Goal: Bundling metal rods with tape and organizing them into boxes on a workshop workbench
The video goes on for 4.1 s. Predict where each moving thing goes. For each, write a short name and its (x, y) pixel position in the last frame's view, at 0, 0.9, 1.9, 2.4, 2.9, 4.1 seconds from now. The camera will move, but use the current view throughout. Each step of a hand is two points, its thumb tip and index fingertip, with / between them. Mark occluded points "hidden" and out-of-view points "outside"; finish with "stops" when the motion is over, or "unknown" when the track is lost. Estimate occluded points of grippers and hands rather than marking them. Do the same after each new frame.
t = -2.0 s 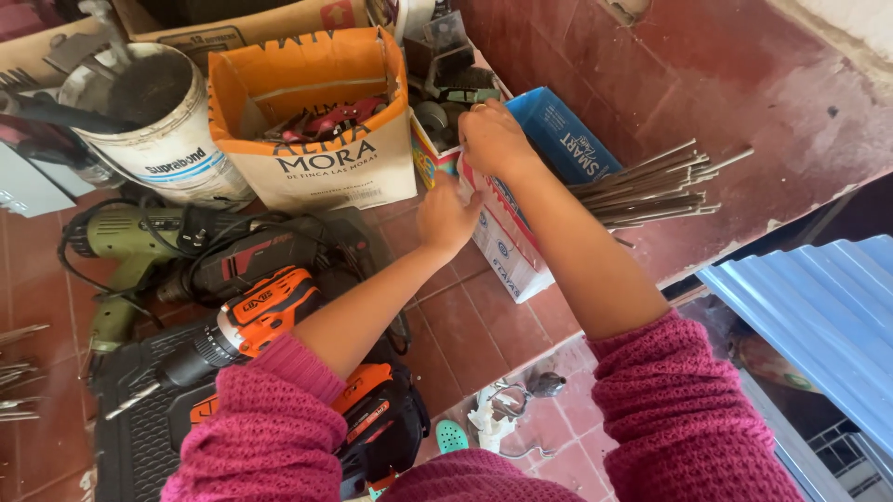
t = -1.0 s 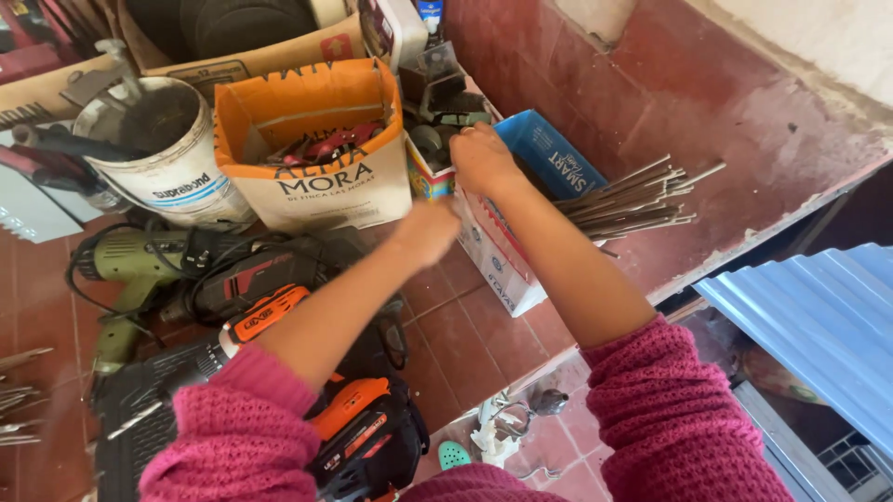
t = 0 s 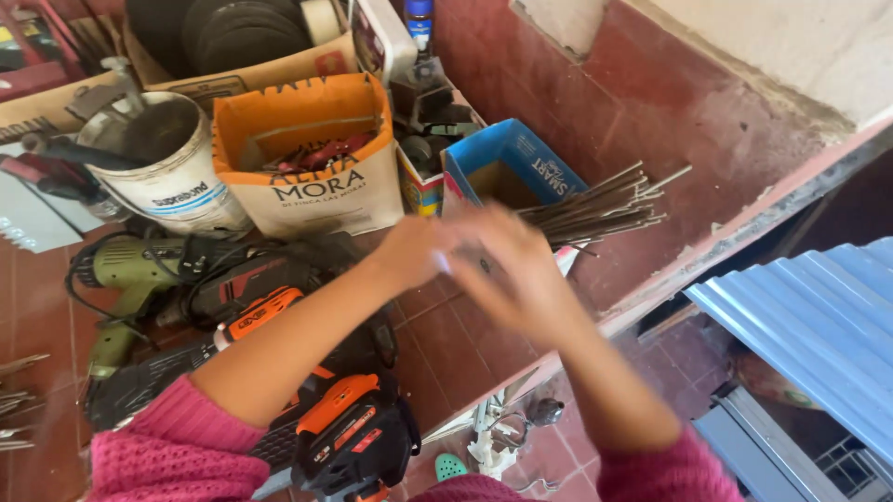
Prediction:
large bunch of metal rods: (593, 212) (611, 200) (483, 133) (488, 133) (472, 124) (465, 117)
left hand: (452, 249)/(452, 244) (616, 215)/(601, 196) (502, 106)/(486, 87) (512, 118)/(497, 112) (487, 74)/(482, 86) (477, 138)/(461, 141)
right hand: (442, 258)/(436, 234) (561, 348)/(560, 337) (564, 351)/(561, 341) (562, 352)/(558, 345) (580, 357)/(576, 352) (519, 282)/(530, 258)

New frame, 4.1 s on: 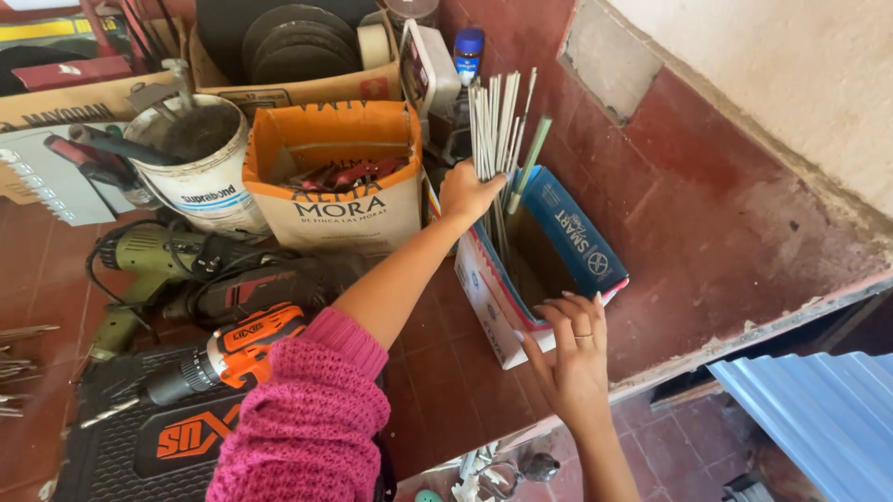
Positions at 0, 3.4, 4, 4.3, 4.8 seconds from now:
large bunch of metal rods: (494, 153) (510, 145) (510, 145) (516, 150) (523, 146)
thin bundle of metal rods: hidden outside (743, 219) (627, 228) (573, 274)
left hand: (504, 176)/(487, 175) outside (464, 168)/(425, 104) (508, 163)/(443, 140) (534, 148)/(514, 127)
right hand: (520, 333)/(535, 310) outside/(81, 486) (626, 205)/(639, 201) (559, 261)/(571, 260) (545, 299)/(556, 303)

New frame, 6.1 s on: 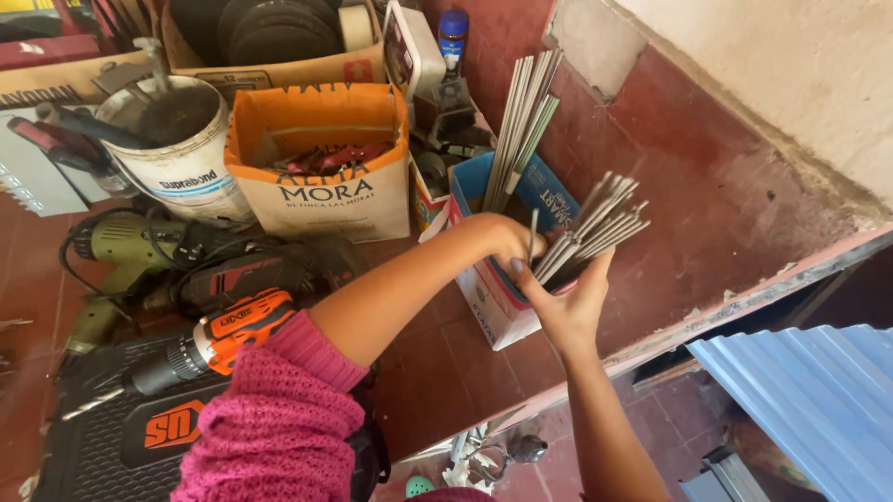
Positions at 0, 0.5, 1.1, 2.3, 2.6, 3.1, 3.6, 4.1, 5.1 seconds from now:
large bunch of metal rods: (589, 234) (586, 253) (554, 260) (621, 247) (622, 260) (621, 263) (564, 259) stops
bunch of grey and green rods: (520, 132) (520, 132) (526, 109) hidden hidden hidden hidden hidden hidden
left hand: (524, 291)/(538, 275) (526, 138)/(492, 107) (538, 143)/(514, 137) (567, 189)/(566, 160) (475, 215)/(447, 193) (469, 233)/(480, 169) (451, 241)/(447, 157) (465, 232)/(465, 170) (436, 170)/(447, 168)
right hand: (513, 267)/(578, 229) (545, 254)/(565, 228) (485, 270)/(553, 220) (563, 249)/(605, 240) (558, 257)/(640, 247) (551, 274)/(640, 258) (433, 253)/(436, 222) (447, 212)/(449, 195) (403, 150)/(462, 123)

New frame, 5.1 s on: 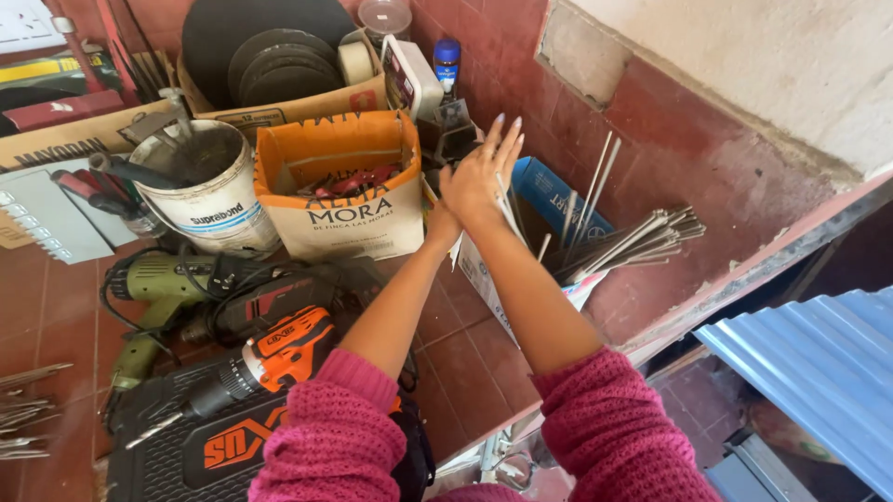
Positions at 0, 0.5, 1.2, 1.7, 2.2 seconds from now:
large bunch of metal rods: (628, 245) (628, 245) (597, 255) (644, 239) (644, 239)
left hand: (461, 187)/(469, 184) (480, 187)/(479, 192) (476, 187)/(475, 196) stops
right hand: (442, 171)/(493, 141) (476, 164)/(477, 147) (628, 204)/(633, 214) (544, 206)/(541, 206) (496, 228)/(493, 224)

